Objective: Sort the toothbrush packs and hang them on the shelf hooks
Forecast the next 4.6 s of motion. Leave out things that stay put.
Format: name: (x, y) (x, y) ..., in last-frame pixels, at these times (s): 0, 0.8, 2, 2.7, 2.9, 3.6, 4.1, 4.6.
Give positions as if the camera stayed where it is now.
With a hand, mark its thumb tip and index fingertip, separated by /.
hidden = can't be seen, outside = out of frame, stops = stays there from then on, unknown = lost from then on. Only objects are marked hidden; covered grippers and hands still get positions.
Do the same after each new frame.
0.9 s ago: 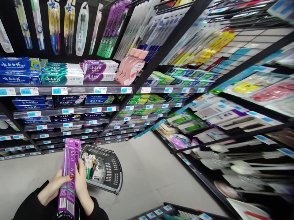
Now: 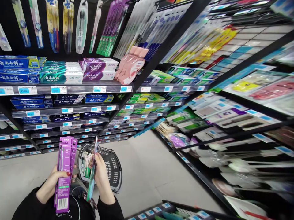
bunch of purple toothbrush packs: (65, 174) (65, 177) (61, 168) (60, 167) (63, 171) (64, 174) (65, 176) (68, 175)
purple-green pack with blue toothbrush: (93, 170) (78, 172) (73, 167) (72, 169) (75, 172) (74, 180) hidden hidden
purple-green pack with yellow toothbrush: hidden hidden (105, 169) (91, 164) (84, 168) (80, 177) hidden hidden
left hand: (70, 172)/(70, 158) (69, 177)/(74, 163) (67, 169)/(66, 159) (64, 173)/(66, 162) (67, 178)/(69, 166) (66, 181)/(73, 168) (67, 181)/(71, 165) (65, 173)/(71, 168)
right hand: (95, 152)/(92, 154) (80, 153)/(80, 154) (112, 150)/(104, 149) (90, 150)/(90, 150) (84, 151)/(84, 154) (78, 158)/(77, 153) (68, 165)/(75, 158) (75, 161)/(74, 160)

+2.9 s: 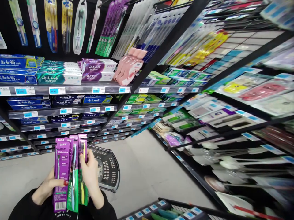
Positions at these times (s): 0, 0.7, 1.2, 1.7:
bunch of purple toothbrush packs: (62, 174) (63, 177) (64, 179) (67, 178)
purple-green pack with blue toothbrush: (73, 174) (73, 183) hidden hidden
purple-green pack with yellow toothbrush: (83, 170) (79, 179) hidden hidden
left hand: (66, 181)/(67, 168) (65, 185)/(72, 170) (66, 184)/(70, 167) (64, 176)/(69, 170)
right hand: (83, 153)/(83, 156) (77, 160)/(76, 155) (67, 168)/(74, 160) (75, 164)/(73, 163)

